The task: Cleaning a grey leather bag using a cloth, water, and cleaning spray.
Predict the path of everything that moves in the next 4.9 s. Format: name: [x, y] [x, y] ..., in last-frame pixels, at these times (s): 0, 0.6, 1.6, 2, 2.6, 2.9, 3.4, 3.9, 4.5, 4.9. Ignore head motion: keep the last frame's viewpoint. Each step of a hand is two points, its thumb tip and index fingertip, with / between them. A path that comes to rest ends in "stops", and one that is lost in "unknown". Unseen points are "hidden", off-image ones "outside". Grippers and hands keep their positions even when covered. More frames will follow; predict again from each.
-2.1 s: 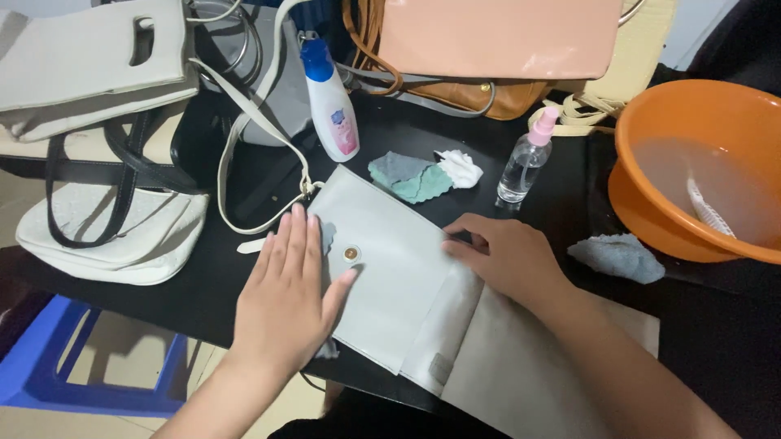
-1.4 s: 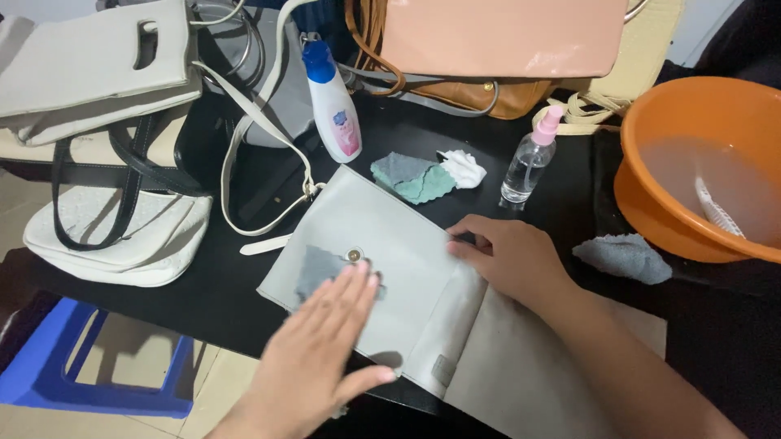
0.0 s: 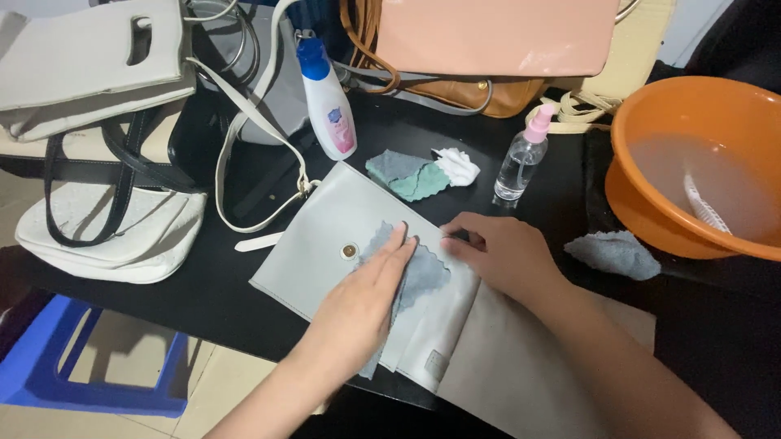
grey and pink cleaning cloth: [400, 283] [406, 298] [323, 294] [322, 261] [352, 221] [368, 226] [394, 251] [401, 269] [398, 303] [374, 316]
left hand: [375, 297]/[412, 241] [441, 333]/[447, 276] [344, 307]/[329, 244] [332, 246]/[317, 195] [366, 205]/[363, 152] [384, 217]/[394, 169] [421, 254]/[437, 214] [452, 270]/[457, 225] [449, 321]/[460, 270] [410, 341]/[427, 287]
right hand: [448, 243]/[446, 241] [449, 243]/[444, 240] [455, 239]/[448, 244] [457, 238]/[450, 241] [458, 238]/[449, 238] [460, 239]/[451, 238] [468, 230]/[458, 209] [470, 225]/[459, 206] [473, 223]/[457, 211] [472, 224]/[457, 213]

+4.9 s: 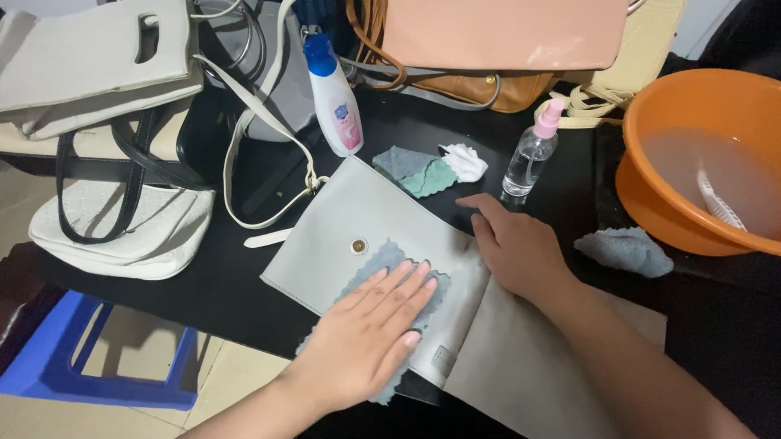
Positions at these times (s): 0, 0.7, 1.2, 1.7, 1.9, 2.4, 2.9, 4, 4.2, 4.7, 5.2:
grey and pink cleaning cloth: [381, 311] [320, 274] [330, 240] [356, 214] [364, 207] [378, 214] [399, 243] [348, 286] [331, 266] [345, 221] [360, 210]
left hand: [416, 336]/[433, 282] [340, 275]/[338, 220] [349, 223]/[344, 176] [375, 197]/[371, 149] [385, 190]/[384, 143] [436, 221]/[437, 179] [471, 249]/[467, 207] [398, 314]/[418, 262] [374, 289]/[384, 233] [373, 217]/[387, 170] [400, 207]/[415, 168]
right hand: [478, 219]/[463, 208] [477, 224]/[456, 215] [478, 229]/[459, 215] [483, 229]/[464, 215] [483, 229]/[463, 215] [486, 225]/[463, 211] [485, 216]/[470, 192] [471, 226]/[451, 220] [459, 233]/[448, 218] stops

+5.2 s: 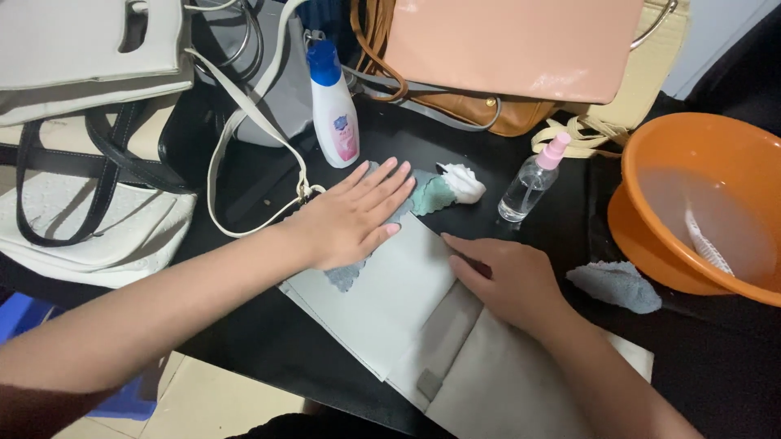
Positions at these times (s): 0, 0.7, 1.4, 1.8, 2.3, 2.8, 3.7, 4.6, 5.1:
grey and pink cleaning cloth: [356, 227] [366, 223] [374, 236] [394, 250] [397, 283] [376, 313] [326, 246] [366, 239] [398, 283]
left hand: [399, 227]/[415, 188] [358, 221]/[400, 184] [417, 254]/[430, 215] [458, 282]/[452, 234] [470, 340]/[468, 273] [423, 365]/[434, 303] [350, 254]/[354, 202] [454, 292]/[438, 227] [487, 358]/[480, 277]
right hand: [454, 257]/[448, 237] [458, 257]/[452, 238] [476, 251]/[458, 221] [482, 247]/[464, 216] [476, 247]/[460, 218] [472, 252]/[453, 235] [452, 267]/[452, 242] [459, 259]/[456, 235] [476, 242]/[459, 216]

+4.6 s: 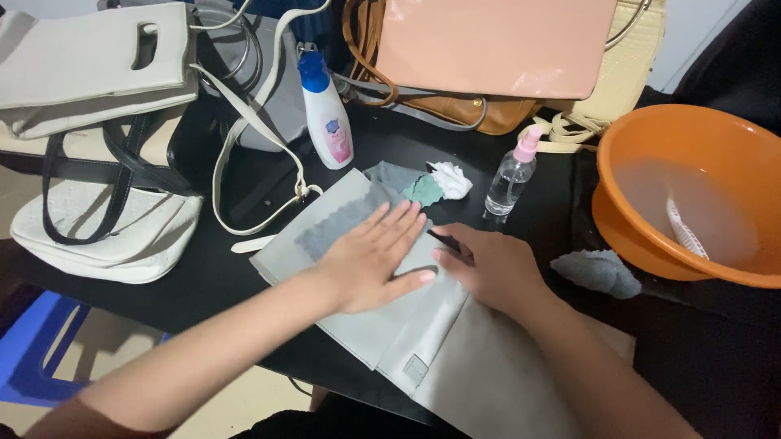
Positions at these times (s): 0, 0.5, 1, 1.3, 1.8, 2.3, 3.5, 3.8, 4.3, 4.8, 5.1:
grey and pink cleaning cloth: [354, 234] [381, 274] [384, 300] [369, 314] [315, 286] [309, 252] [372, 255] [384, 268] [364, 309] [309, 292] [306, 278]
left hand: [434, 281]/[423, 223] [463, 340]/[459, 267] [425, 317]/[436, 273] [402, 342]/[417, 290] [329, 303]/[332, 246] [325, 237]/[325, 184] [429, 261]/[425, 220] [452, 289]/[450, 243] [412, 344]/[422, 290] [343, 310]/[343, 255] [323, 272]/[323, 223]
right hand: [441, 251]/[440, 229] [459, 236]/[444, 212] [460, 239]/[438, 233] [459, 241]/[438, 234] [435, 258]/[435, 239] [433, 260]/[438, 237] [463, 239]/[446, 209] [464, 237]/[449, 206] [458, 241]/[443, 225] stops

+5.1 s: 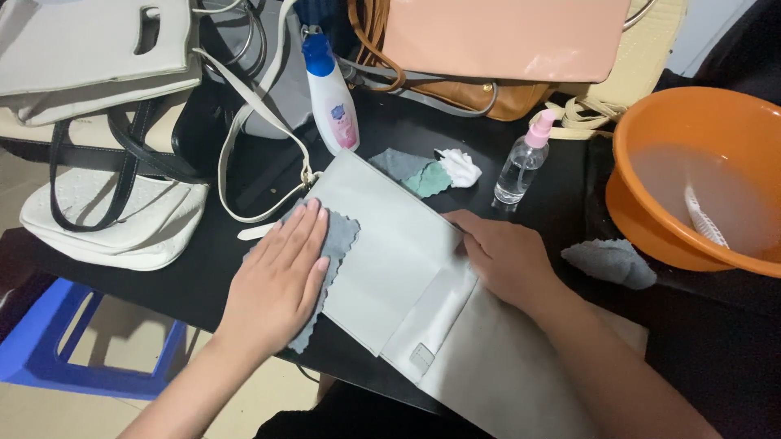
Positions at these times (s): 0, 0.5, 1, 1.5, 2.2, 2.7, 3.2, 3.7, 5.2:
grey and pink cleaning cloth: [310, 268] [318, 249] [337, 222] [350, 215] [355, 210] [341, 207] [386, 246] [405, 282] [360, 207]
left hand: [327, 262]/[327, 212] [340, 234]/[348, 184] [367, 194]/[372, 147] [369, 188]/[372, 144] [357, 217]/[386, 174] [425, 270]/[406, 191] [476, 335]/[463, 243] [451, 301]/[442, 244] [378, 199]/[377, 151]
right hand: [468, 234]/[446, 219] [465, 222]/[451, 199] [447, 237]/[449, 221] [448, 236]/[442, 220] [450, 239]/[447, 221] [448, 237]/[447, 222] [472, 222]/[460, 197] [471, 222]/[455, 202] [442, 240]/[450, 222]

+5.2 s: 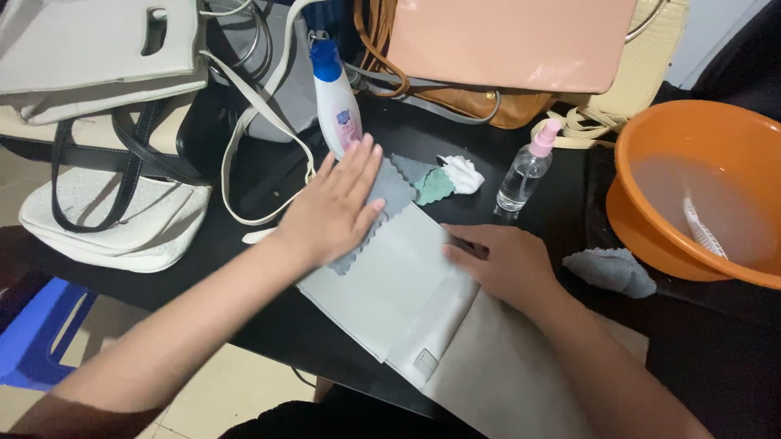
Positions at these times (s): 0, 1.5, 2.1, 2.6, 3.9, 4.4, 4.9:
grey and pink cleaning cloth: [364, 210] [313, 257] [262, 159] [315, 191] [321, 190] [292, 235] [261, 345]
light grey leather flap bag with gold snap: [427, 296] [422, 297] [414, 293] [421, 300] [418, 303] [416, 308] [412, 304]
left hand: [382, 203]/[381, 155] [322, 278]/[327, 229] [243, 120]/[275, 136] [311, 170]/[352, 190] [330, 181]/[350, 189] [288, 238]/[320, 216] [224, 355]/[267, 350]
right hand: [445, 245]/[452, 227] [467, 233]/[445, 225] [409, 281]/[388, 258] [405, 321]/[380, 270] [400, 322]/[379, 269] [399, 321]/[377, 272] [398, 307]/[379, 274]

